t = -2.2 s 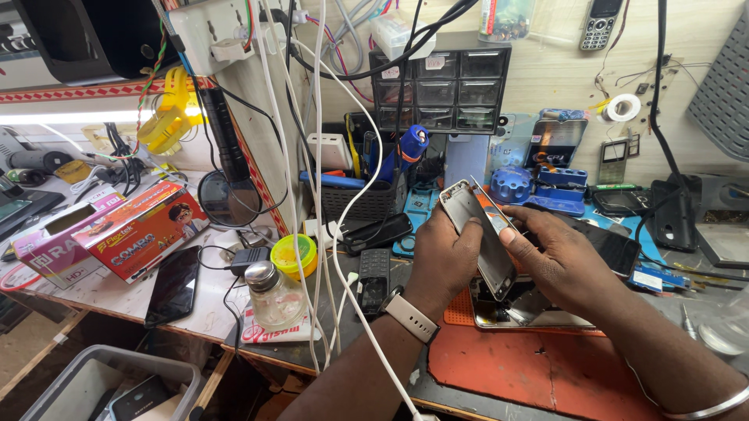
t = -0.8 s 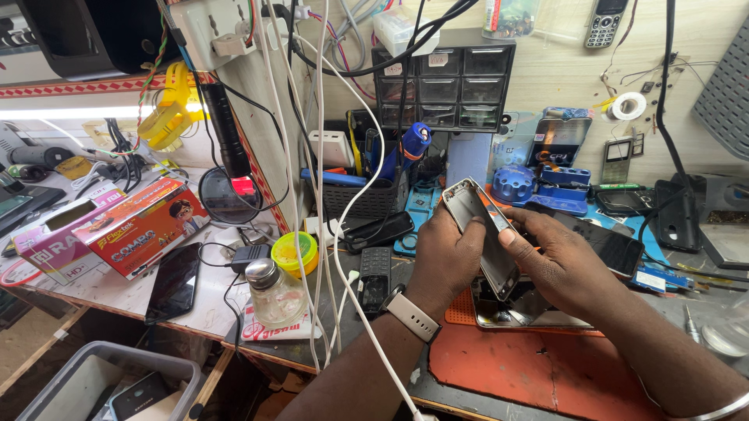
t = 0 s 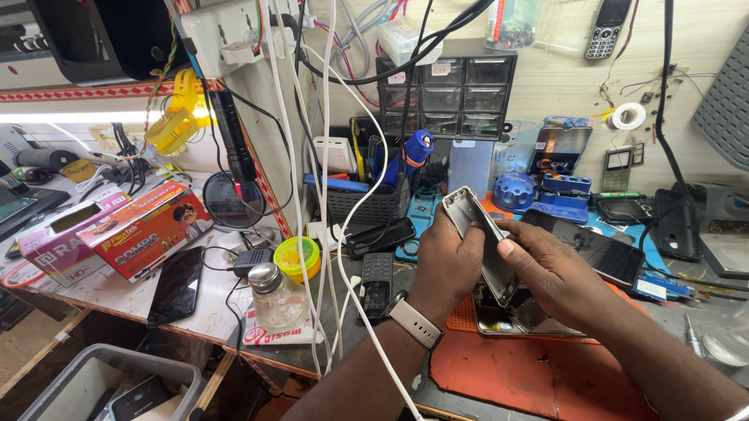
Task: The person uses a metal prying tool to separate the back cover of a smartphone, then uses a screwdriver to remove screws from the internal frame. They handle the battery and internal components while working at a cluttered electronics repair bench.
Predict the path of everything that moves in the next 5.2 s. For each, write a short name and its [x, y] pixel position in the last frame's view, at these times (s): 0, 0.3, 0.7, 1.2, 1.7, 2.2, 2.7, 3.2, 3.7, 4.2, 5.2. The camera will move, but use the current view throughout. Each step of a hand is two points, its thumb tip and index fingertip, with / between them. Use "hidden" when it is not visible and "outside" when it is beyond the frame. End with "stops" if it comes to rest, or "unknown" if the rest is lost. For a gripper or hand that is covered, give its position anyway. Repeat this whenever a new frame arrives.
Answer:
white smartphone with open back: [481, 243] [483, 245] [492, 240] [495, 232] stops
left hand: [477, 223]/[468, 205] [479, 222]/[467, 204] [474, 210]/[491, 201] [489, 212]/[473, 178] [497, 216]/[472, 178] [492, 215]/[470, 179] [492, 211]/[477, 178] [489, 210]/[485, 180] [495, 215]/[479, 180] [496, 216]/[478, 181] [484, 212]/[480, 183]
right hand: [504, 244]/[498, 225] [502, 248]/[494, 227] [509, 242]/[496, 224] [526, 236]/[506, 219] [532, 232]/[507, 221] [523, 239]/[511, 220] [533, 231]/[506, 226] [533, 234]/[512, 223] [534, 233]/[507, 229] [529, 235]/[513, 223] [512, 243]/[508, 215]

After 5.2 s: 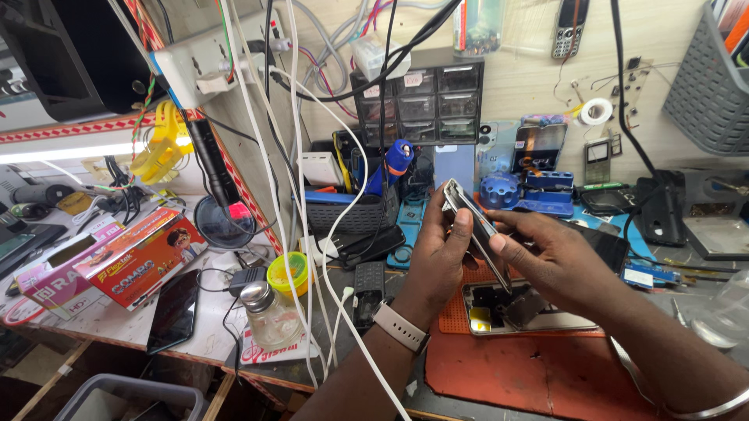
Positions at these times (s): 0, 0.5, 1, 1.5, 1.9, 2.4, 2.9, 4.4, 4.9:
white smartphone with open back: [479, 232] [481, 229] [491, 228] [479, 226] [481, 209] [480, 208] [468, 210] [452, 235] [458, 242]
left hand: [463, 214]/[458, 186] [467, 217]/[457, 185] [485, 230]/[467, 184] [450, 211]/[451, 194] [484, 240]/[473, 206] [485, 241]/[471, 202] [475, 216]/[470, 203] [458, 227]/[462, 212] [463, 233]/[463, 221]
right hand: [492, 242]/[489, 215] [492, 254]/[499, 214] [484, 266]/[498, 212] [530, 244]/[506, 229] [523, 241]/[506, 221] [513, 247]/[500, 231] [502, 248]/[498, 227] [527, 311]/[521, 292] [530, 316]/[526, 289]

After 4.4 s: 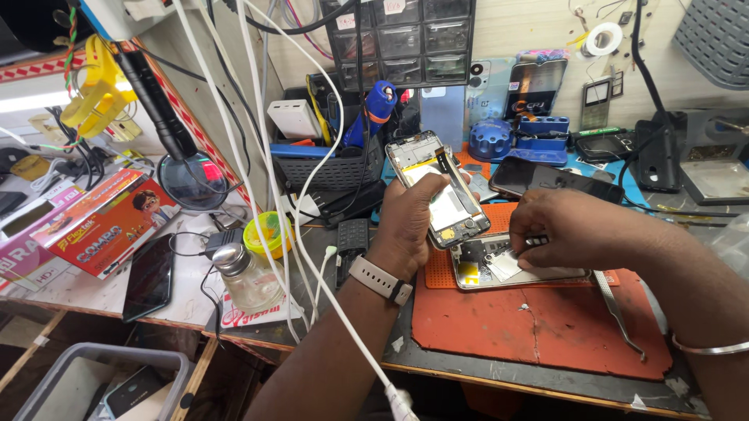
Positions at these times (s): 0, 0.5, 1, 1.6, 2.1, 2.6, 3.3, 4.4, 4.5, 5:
white smartphone with open back: [438, 189] [445, 197] [451, 202] [454, 210] [477, 230] [480, 233] [481, 237] [481, 240] [480, 239] [487, 242]
small metal shield plate: [504, 264] [507, 264] [511, 263] [528, 180] [498, 180] [495, 189] stops
left hand: [444, 180]/[449, 164] [450, 188]/[450, 174] [455, 191]/[447, 170] [464, 198]/[451, 177] [497, 225]/[485, 193] [495, 224]/[483, 194] [471, 183]/[480, 203] [471, 189]/[483, 160] [473, 188]/[486, 164] [482, 204]/[483, 169]
right hand: [517, 268]/[512, 248] [521, 273]/[517, 245] [520, 281]/[522, 245] [546, 178]/[546, 174] [525, 178]/[519, 167] [517, 185]/[508, 175] [513, 183]/[505, 189] [514, 177]/[501, 194] stops

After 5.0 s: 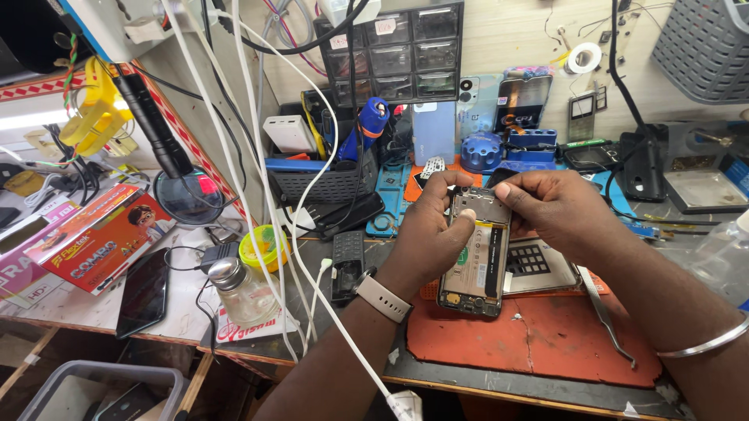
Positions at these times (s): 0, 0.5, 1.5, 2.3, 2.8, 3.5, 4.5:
white smartphone with open back: [476, 253] [472, 254] [474, 256] [482, 259] [443, 226] [422, 190] [441, 198]
small metal shield plate: [483, 206] [483, 208] [496, 217] [497, 216] [451, 184] [412, 150] [432, 155]
large black smartphone: [501, 177] [501, 177] [501, 177] [501, 177] [501, 177] [502, 192] [526, 180]
left hand: [469, 216]/[469, 182] [463, 204]/[471, 194] [476, 204]/[485, 200] [477, 205]/[487, 201] [429, 173]/[439, 167] [394, 166]/[398, 154] [414, 165]/[415, 155]
right hand: [502, 189]/[489, 204] [500, 189]/[491, 206] [512, 176]/[519, 171] [516, 175]/[519, 184] [517, 173]/[526, 171] [510, 216]/[516, 196] [522, 209]/[553, 157]

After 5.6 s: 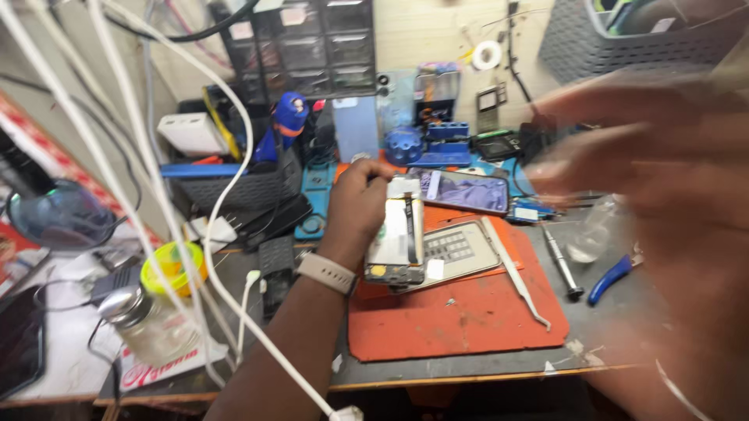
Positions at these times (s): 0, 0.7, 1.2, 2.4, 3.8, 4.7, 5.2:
white smartphone with open back: [398, 232] [405, 220] [364, 239] [402, 265] [365, 212] [373, 224] [367, 207]
small metal shield plate: [404, 187] [412, 176] [374, 190] [427, 227] [361, 171] [380, 182] [363, 164]
silver precision screwdriver: [562, 262] [562, 262] [562, 262] [572, 227] [407, 246] [442, 194] [446, 177]
left hand: [380, 179]/[390, 175] [391, 171]/[403, 168] [370, 175]/[382, 173] [410, 222]/[415, 206] [339, 172]/[349, 159] [359, 171]/[366, 168] [339, 160]/[344, 154]
right hand: [534, 252]/[539, 189] [538, 273]/[560, 255] [577, 247]/[600, 229] [566, 229]/[573, 214] [433, 225]/[426, 209] [466, 175]/[467, 153] [458, 179]/[465, 171]

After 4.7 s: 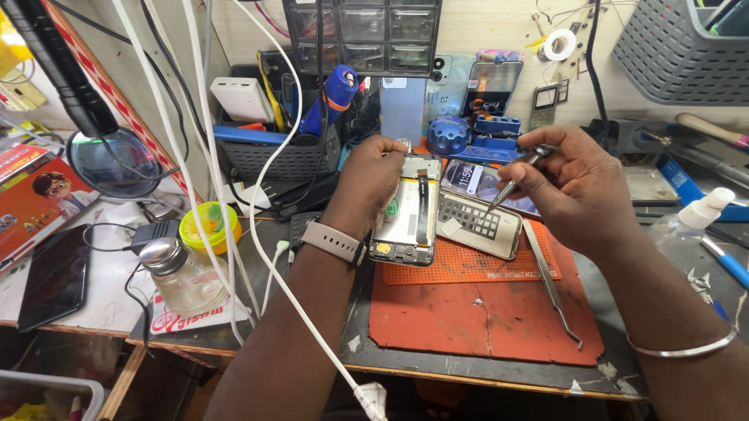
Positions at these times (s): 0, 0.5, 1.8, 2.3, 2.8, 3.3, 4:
white smartphone with open back: [407, 210] [405, 192] [396, 191] [396, 187] [395, 182] [395, 184] [419, 228]
gold phone back cover: [466, 223] [466, 223] [466, 223] [466, 223] [479, 219] [458, 251] [464, 260]
small metal shield plate: [421, 168] [407, 147] [399, 146] [392, 142] [389, 138] [390, 139] [440, 184]
silver precision screwdriver: [517, 178] [521, 162] [485, 212] [472, 225] [529, 185] [484, 206] [503, 242]
left hand: [402, 154]/[408, 152] [383, 140]/[388, 134] [375, 141]/[384, 134] [369, 139]/[376, 131] [363, 135]/[371, 130] [365, 134]/[373, 130] [421, 169]/[432, 166]
right hand: [519, 171]/[523, 147] [507, 174]/[516, 166] [494, 198]/[489, 192] [465, 253]/[460, 204] [504, 200]/[508, 178] [474, 229]/[476, 203] [518, 206]/[511, 236]

